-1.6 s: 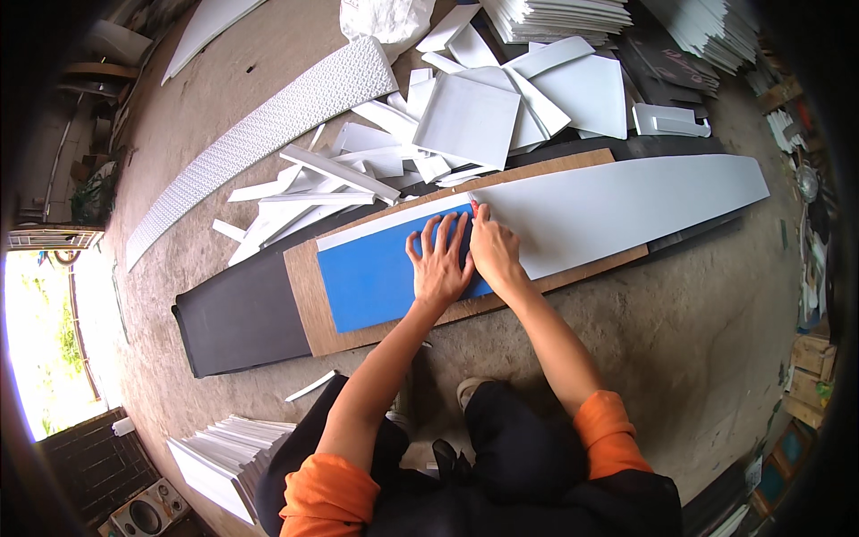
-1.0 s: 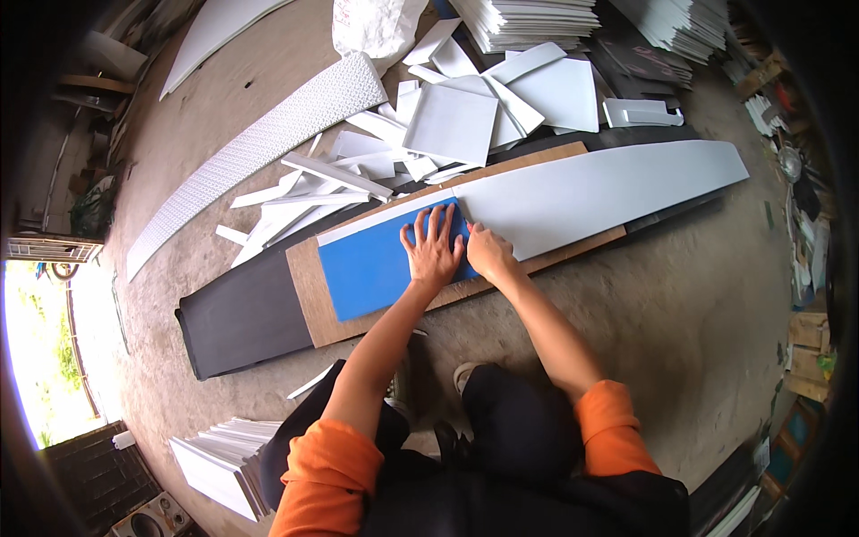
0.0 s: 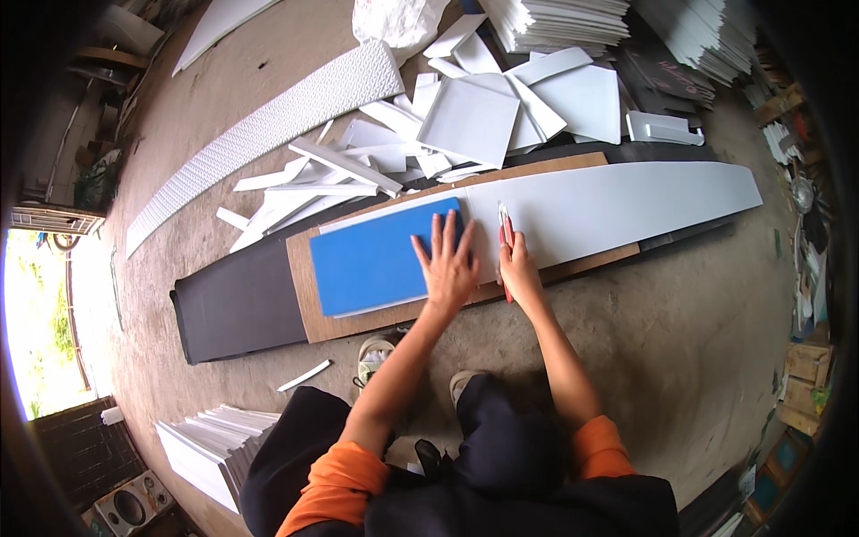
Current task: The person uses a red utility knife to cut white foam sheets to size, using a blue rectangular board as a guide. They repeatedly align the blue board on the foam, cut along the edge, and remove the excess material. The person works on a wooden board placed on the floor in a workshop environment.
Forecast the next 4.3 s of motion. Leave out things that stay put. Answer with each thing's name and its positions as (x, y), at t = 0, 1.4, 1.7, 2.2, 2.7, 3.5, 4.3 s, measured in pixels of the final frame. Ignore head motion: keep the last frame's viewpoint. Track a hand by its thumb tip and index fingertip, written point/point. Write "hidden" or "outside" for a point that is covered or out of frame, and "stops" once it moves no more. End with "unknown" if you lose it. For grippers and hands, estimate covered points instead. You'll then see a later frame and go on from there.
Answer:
blue rectangular board: (387, 259) (276, 283) stops
red utility knife: (506, 239) (555, 240) (547, 261) (538, 266) (533, 263) (503, 211) (499, 223)
long white foam sheet: (585, 212) (586, 202) (596, 205) (593, 204) (592, 201) (585, 176) (579, 181)
left hand: (474, 257)/(470, 221) (487, 189)/(471, 170) (507, 213)/(494, 189) (504, 214)/(500, 197) (503, 212)/(501, 191) (472, 190)/(467, 170) (473, 203)/(469, 188)
right hand: (504, 247)/(511, 242) (551, 261)/(555, 252) (546, 276)/(558, 267) (536, 288)/(547, 279) (533, 289)/(541, 278) (503, 230)/(515, 209) (503, 231)/(510, 234)

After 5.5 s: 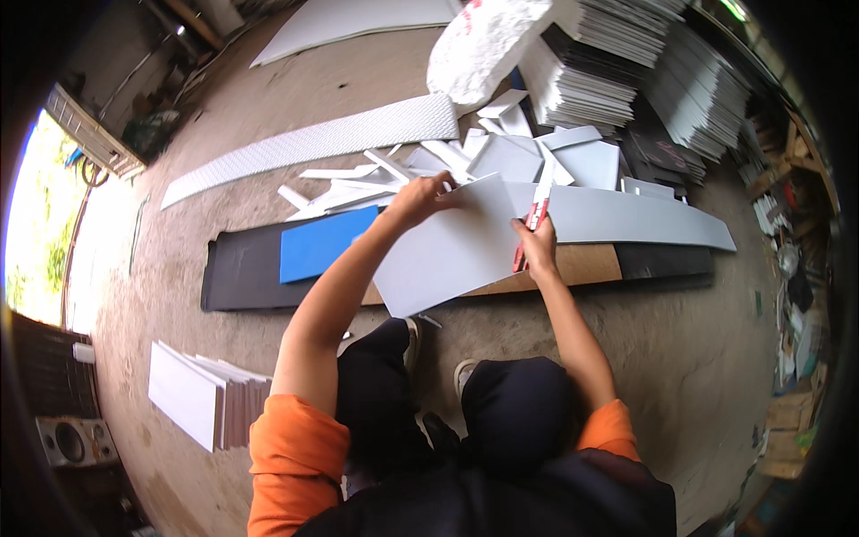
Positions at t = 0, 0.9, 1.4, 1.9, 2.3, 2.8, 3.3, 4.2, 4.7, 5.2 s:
blue rectangular board: (329, 244) (294, 213) (398, 229) (406, 256) (408, 232) (413, 242) (406, 222) (430, 209) (424, 236) (423, 244)
red utility knife: (534, 217) (524, 232) (542, 244) stops
rectangular white foam piece: (450, 246) (384, 242) (384, 242) (396, 227) (390, 204) (394, 212) (404, 188) (446, 181) (428, 226) (428, 237)
left hand: (454, 203)/(447, 184) (263, 244)/(257, 251) (356, 253)/(331, 250) (360, 249)/(338, 240) (355, 231)/(349, 222) (364, 253)/(345, 238) (371, 206)/(358, 179) (423, 194)/(422, 151) (404, 241)/(383, 215) (405, 244)/(386, 224)
right hand: (513, 222)/(526, 221) (510, 235)/(520, 231) (491, 224)/(504, 217) (472, 255)/(492, 238) (471, 219)/(482, 207) (471, 248)/(483, 230) (479, 231)/(504, 205) (460, 195)/(473, 180) (461, 200)/(474, 187) (454, 247)/(468, 224)

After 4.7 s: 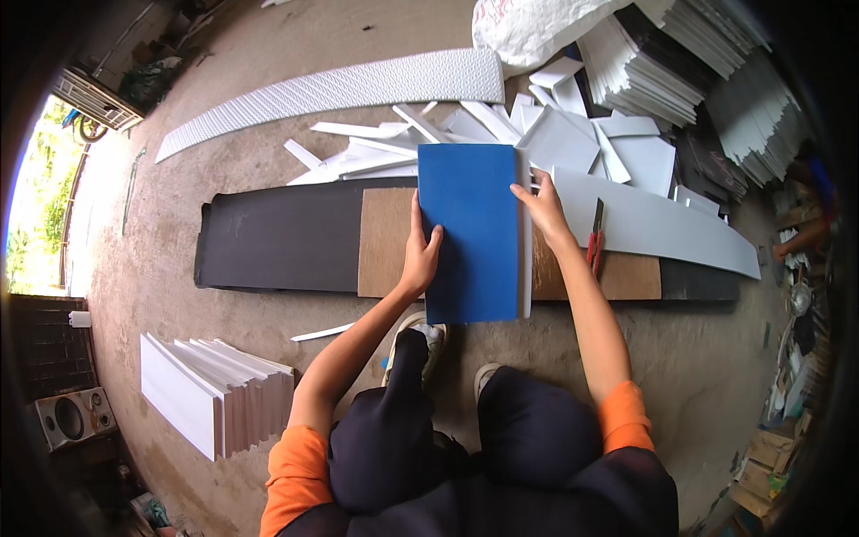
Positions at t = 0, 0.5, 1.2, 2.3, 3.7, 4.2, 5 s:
red utility knife: (595, 243) (595, 243) (595, 243) (595, 243) (562, 250) (531, 261) (525, 261)
left hand: (441, 228)/(416, 192) (436, 225)/(415, 197) (441, 225)/(416, 194) (446, 235)/(430, 204) (489, 305)/(481, 241) (497, 223)/(492, 216) (503, 222)/(500, 221)
right hand: (514, 186)/(528, 170) (493, 233)/(511, 208) (496, 235)/(511, 206) (493, 236)/(507, 207) (554, 249)/(552, 248) (533, 251)/(523, 276) (527, 271)/(522, 245)

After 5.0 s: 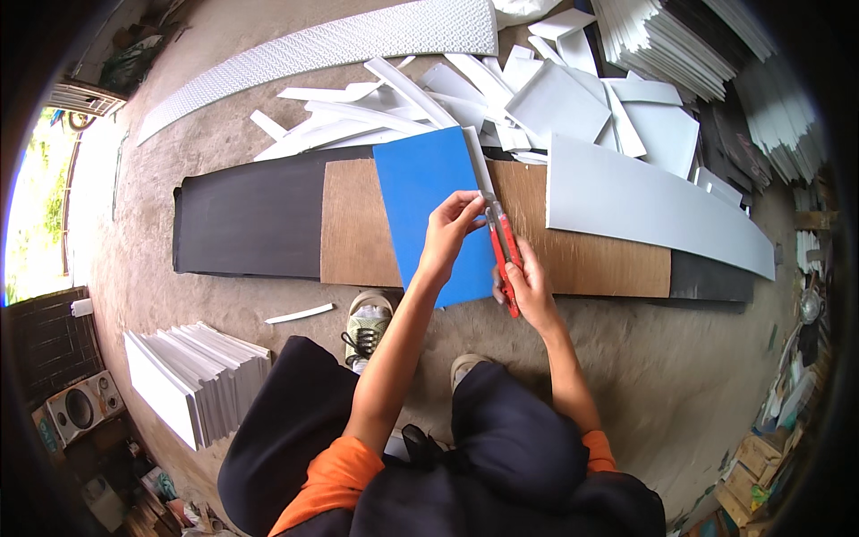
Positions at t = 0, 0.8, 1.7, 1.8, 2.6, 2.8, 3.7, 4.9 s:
red utility knife: (503, 252) (475, 147) (474, 158) (481, 186) (494, 227) (493, 216) (515, 283) (463, 118)
left hand: (479, 203)/(477, 200) (470, 268)/(457, 200) (470, 267)/(454, 200) (470, 266)/(453, 199) (477, 280)/(476, 224) (479, 270)/(476, 213) (473, 268)/(469, 208) unknown
right hand: (507, 262)/(504, 229) (482, 163)/(480, 133) (481, 168)/(480, 150) (489, 198)/(486, 178) (498, 235)/(496, 217) (500, 225)/(498, 206) (525, 288)/(522, 257) (466, 133)/(468, 129)

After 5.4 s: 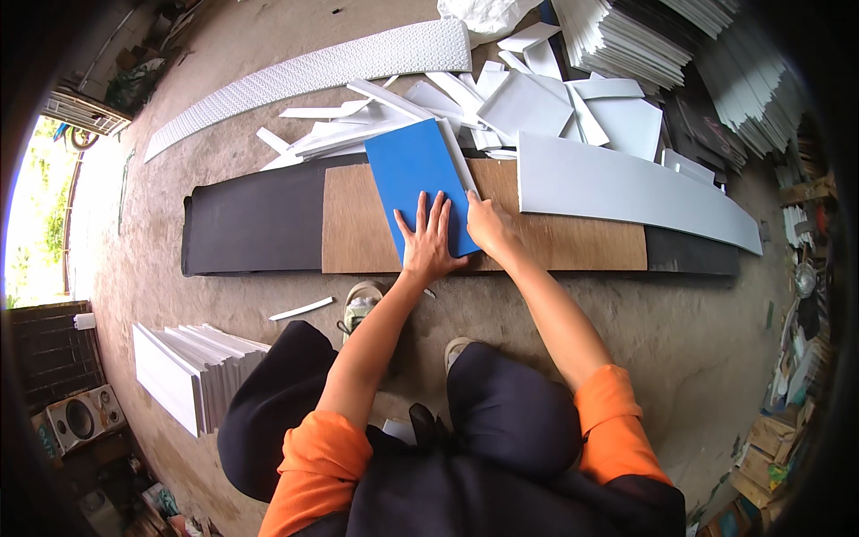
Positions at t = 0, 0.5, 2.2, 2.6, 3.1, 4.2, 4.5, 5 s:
blue rectangular board: (421, 189) (421, 189) (423, 190) (333, 204) stops
red utility knife: (470, 196) (484, 236) (481, 182) (455, 184) (498, 169) (531, 142) (528, 139) (506, 144)
rectangular white foam piece: (436, 188) (436, 188) (440, 183) (423, 184) (420, 185) (418, 172) (418, 169) (422, 184)
left hand: (464, 261)/(447, 202) (465, 257)/(445, 201) (412, 224)/(380, 212) (324, 232)/(305, 227) (422, 208)/(381, 199) (359, 134)/(336, 117) (370, 131)/(353, 107) (398, 128)/(404, 100)
right hand: (475, 213)/(475, 194) (494, 253)/(490, 229) (477, 197)/(491, 183) (449, 194)/(450, 190) (492, 172)/(501, 169) (512, 154)/(523, 136) (525, 164)/(533, 130) (511, 178)/(528, 168)

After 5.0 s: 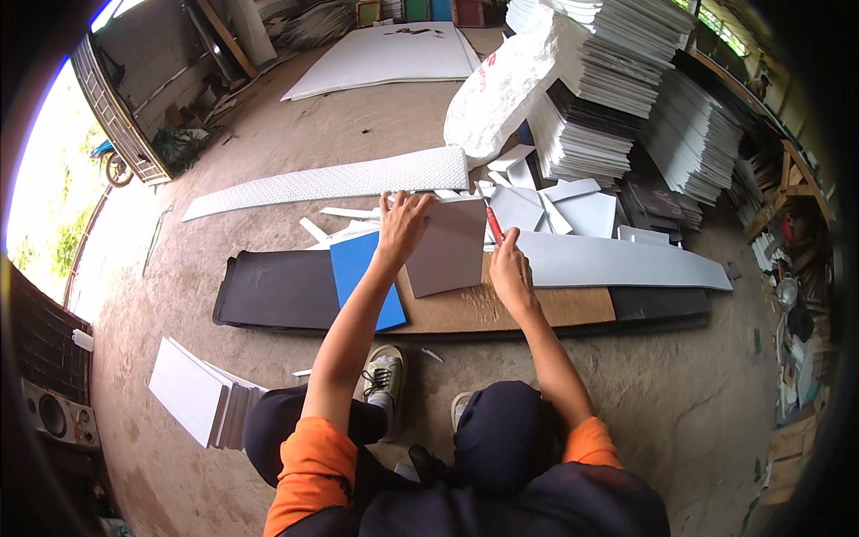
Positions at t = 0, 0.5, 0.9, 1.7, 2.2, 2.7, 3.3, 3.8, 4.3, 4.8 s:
red utility knife: (494, 224) (489, 219) (489, 220) (480, 211) (470, 209) (471, 218) (471, 229) stops
rectangular white foam piece: (444, 246) (446, 246) (443, 244) (440, 245) (432, 237) stops
left hand: (428, 216)/(433, 198) (441, 209)/(441, 192) (452, 203)/(455, 187) (461, 206)/(459, 190) (451, 201)/(443, 196) (444, 202)/(445, 193) (444, 205)/(447, 192) (459, 207)/(456, 190) stops
right hand: (498, 246)/(509, 238) (491, 235)/(501, 237) (490, 241)/(499, 239) (481, 229)/(490, 230) (472, 228)/(481, 226) (476, 240)/(485, 236) (478, 249)/(483, 243) (473, 244)/(478, 239) (475, 245)/(481, 240) (475, 250)/(481, 247)

